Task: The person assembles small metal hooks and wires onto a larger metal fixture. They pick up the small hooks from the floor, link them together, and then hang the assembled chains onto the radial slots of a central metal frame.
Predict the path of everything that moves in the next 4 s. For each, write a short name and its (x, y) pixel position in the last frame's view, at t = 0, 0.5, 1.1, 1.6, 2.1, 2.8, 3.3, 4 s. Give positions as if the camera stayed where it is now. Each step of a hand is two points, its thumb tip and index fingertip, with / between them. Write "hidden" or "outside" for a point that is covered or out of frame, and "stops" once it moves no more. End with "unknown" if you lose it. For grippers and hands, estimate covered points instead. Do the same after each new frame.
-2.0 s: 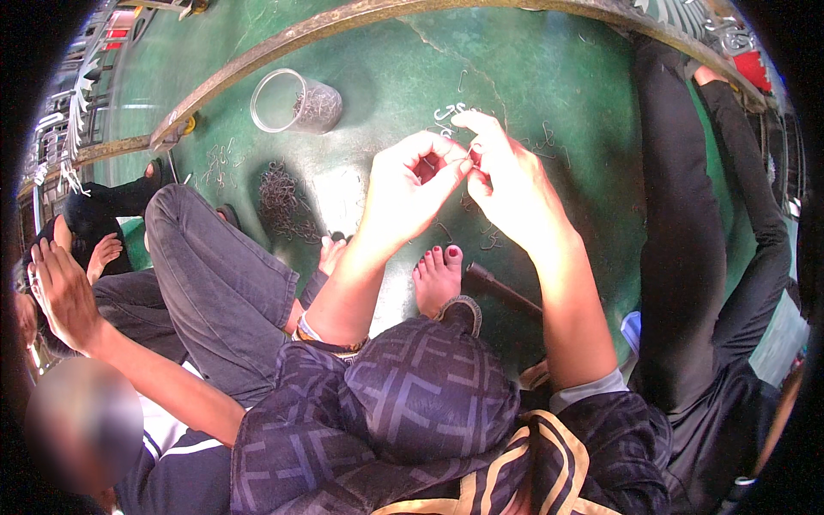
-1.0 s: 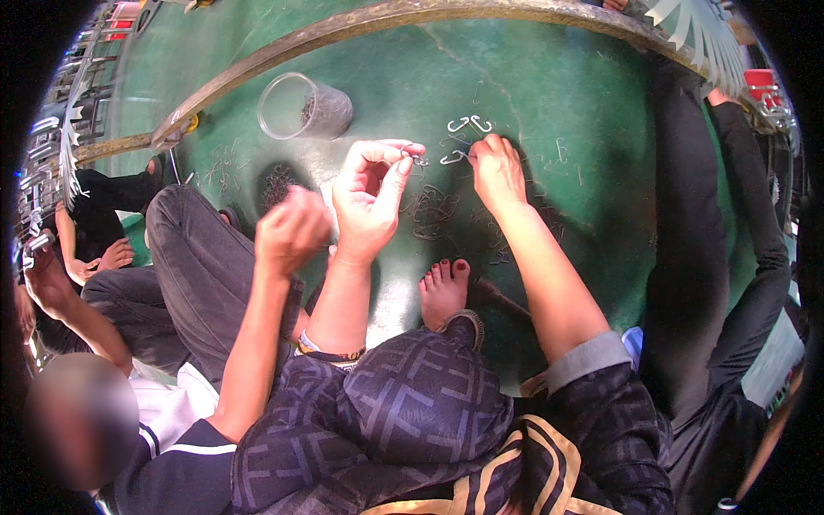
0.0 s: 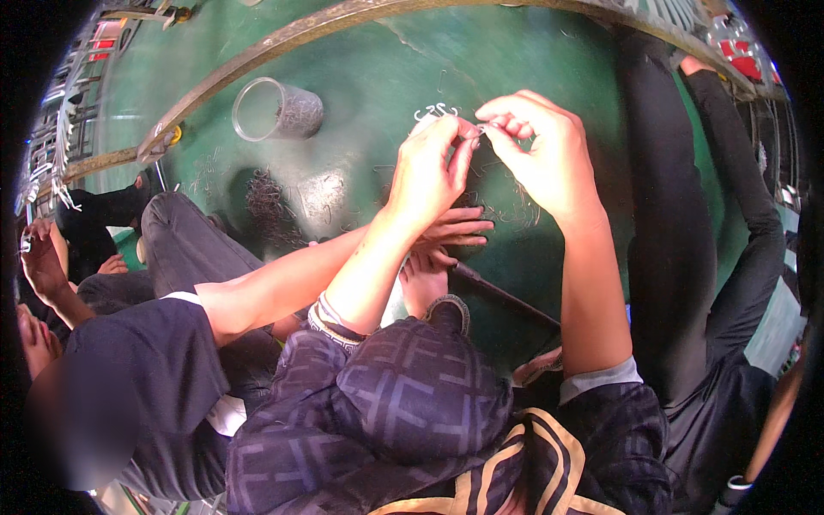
short chain of linked metal hooks: (478, 131) (518, 129) (492, 122) (507, 127) (504, 129) (496, 132) stops
small silver metal hook: (484, 126) (532, 114) (512, 112) hidden hidden hidden hidden hidden
left hand: (470, 142)/(469, 131) (379, 167)/(377, 158) (341, 185)/(340, 180) (362, 154)/(359, 150) (334, 171)/(329, 158) (343, 180)/(347, 174) (334, 178)/(333, 176) (355, 204)/(354, 199)
right hand: (496, 132)/(488, 115) (547, 115)/(547, 93) (534, 115)/(541, 105) (538, 115)/(535, 99) (524, 118)/(528, 108) stops

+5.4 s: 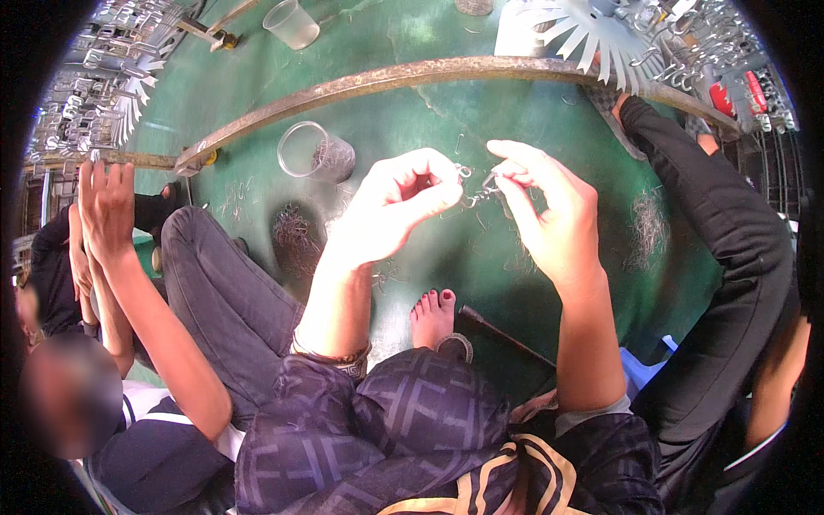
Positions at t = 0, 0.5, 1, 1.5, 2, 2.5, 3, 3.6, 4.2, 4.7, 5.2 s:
short chain of linked metal hooks: (479, 193) (488, 182) (502, 178) (563, 139) (566, 44) (648, 36) (645, 17) hidden (760, 93) (765, 89) (769, 100)
metal rack with radial slotted disc: (592, 26) (592, 26) (592, 26) (592, 26) (592, 26) (592, 26) (592, 26) (592, 26) hidden outside hidden
left hand: (455, 195)/(454, 190) (486, 160)/(481, 156) (507, 118)/(503, 114) (567, 65)/(552, 63) outside unknown
right hand: (507, 177)/(496, 146) (513, 165)/(505, 127) (545, 145)/(549, 90) (702, 106)/(714, 90) unknown

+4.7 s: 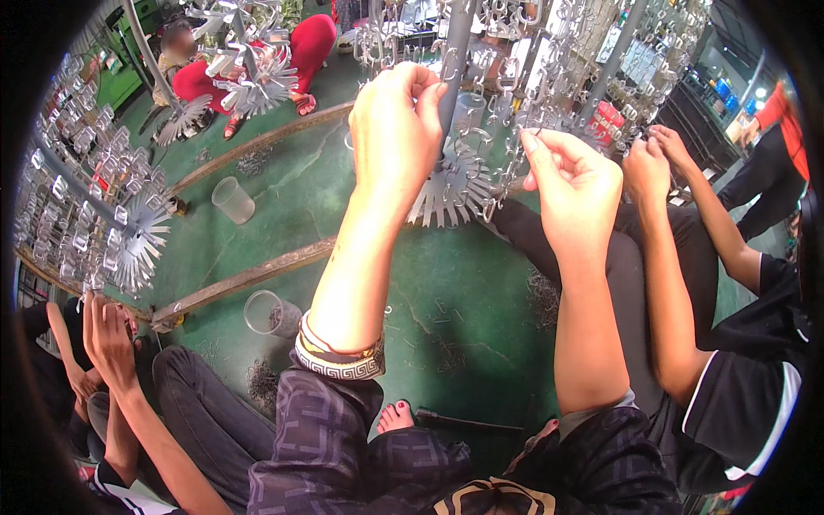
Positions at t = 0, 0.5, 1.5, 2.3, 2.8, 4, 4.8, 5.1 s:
short chain of linked metal hooks: (507, 174) (510, 179) (515, 181) (529, 188) (550, 194) hidden hidden hidden
metal rack with radial slotted disc: (449, 97) (464, 86) (454, 97) (471, 113) (485, 127) stops
left hand: (436, 88)/(427, 86) (473, 110)/(465, 103) (443, 94)/(436, 89) (464, 111)/(455, 102) (491, 285)/(494, 276) (478, 392)/(475, 384) (476, 417)/(481, 401) (469, 440)/(473, 423)
right hand: (526, 138)/(525, 134) (531, 146)/(527, 141) (537, 153)/(533, 148) (552, 165)/(549, 158) (573, 168)/(568, 154) (518, 177)/(503, 168) (515, 229)/(502, 211) (504, 210)/(507, 198)

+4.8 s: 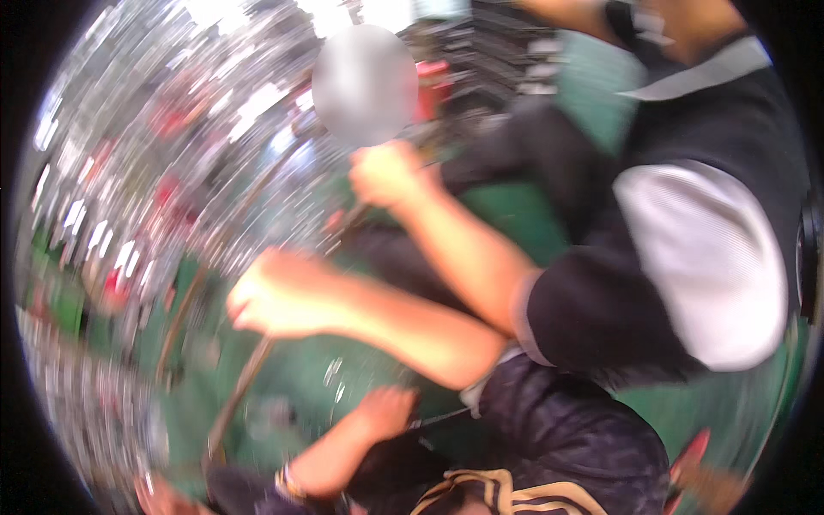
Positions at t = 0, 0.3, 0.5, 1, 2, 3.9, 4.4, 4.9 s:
short chain of linked metal hooks: hidden hidden hidden hidden (292, 389) (357, 392) stops
left hand: (413, 417)/(413, 402) (414, 437)/(415, 422) (410, 444)/(411, 430) (398, 453)/(392, 442) (371, 408)/(353, 389) (338, 477)/(337, 475) (309, 463)/(312, 463) (306, 459)/(305, 464)
right hand: (247, 322)/(244, 313) (242, 313)/(243, 303) (226, 313)/(226, 301) (220, 343)/(220, 334) (288, 388)/(289, 385) (375, 361)/(380, 356) (374, 360)/(378, 356) (345, 344)/(350, 343)

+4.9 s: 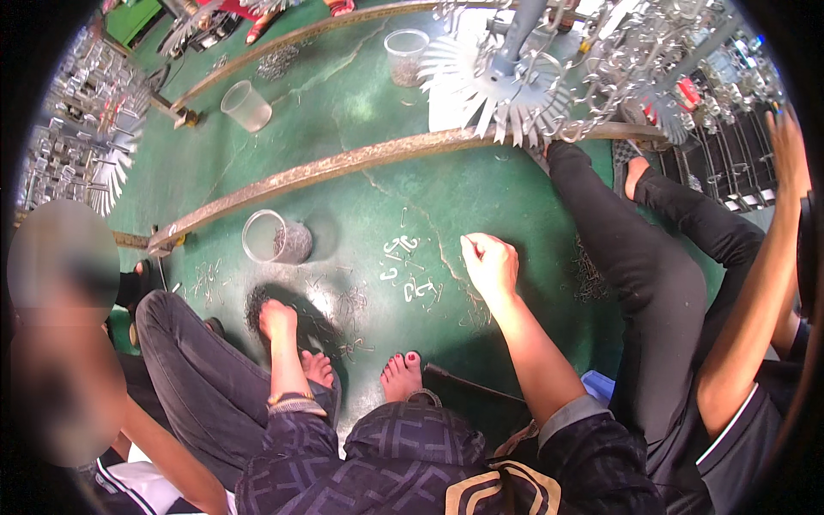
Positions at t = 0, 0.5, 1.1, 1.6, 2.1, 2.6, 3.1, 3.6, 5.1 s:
left hand: (281, 306)/(276, 309) (410, 208)/(408, 207) (498, 127)/(493, 126) outside unknown
right hand: (465, 241)/(469, 243) (538, 176)/(544, 160) (552, 144)/(555, 128) (620, 50)/(623, 20) outside outside outside outside outside/(678, 1)

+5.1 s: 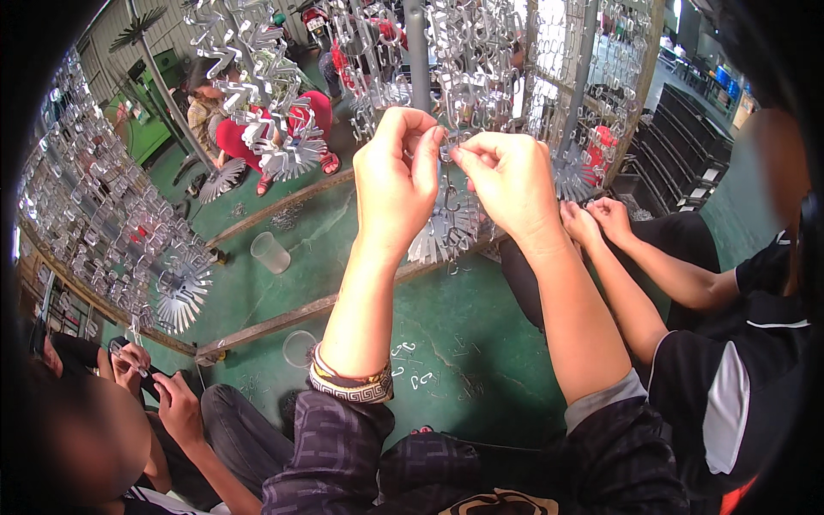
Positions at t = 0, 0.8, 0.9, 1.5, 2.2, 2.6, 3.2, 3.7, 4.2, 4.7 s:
metal rack with radial slotted disc: (425, 109) (425, 109) (425, 109) (438, 162) (432, 230) stops
left hand: (434, 133)/(428, 130) (448, 131)/(442, 126) (448, 131)/(442, 126) (425, 124)/(417, 122) (402, 210)/(395, 206) (428, 310)/(430, 309) (408, 383)/(407, 386) (402, 401)/(402, 403) (378, 405)/(378, 404) (321, 420)/(320, 420)
right hand: (457, 154)/(463, 156) (466, 136)/(469, 142) (471, 132)/(473, 140) (519, 172)/(519, 178) (482, 261)/(486, 263) (434, 316)/(439, 323) (471, 372)/(474, 370) (480, 382)/(483, 381) (481, 378)/(485, 376) (483, 375)/(488, 374)

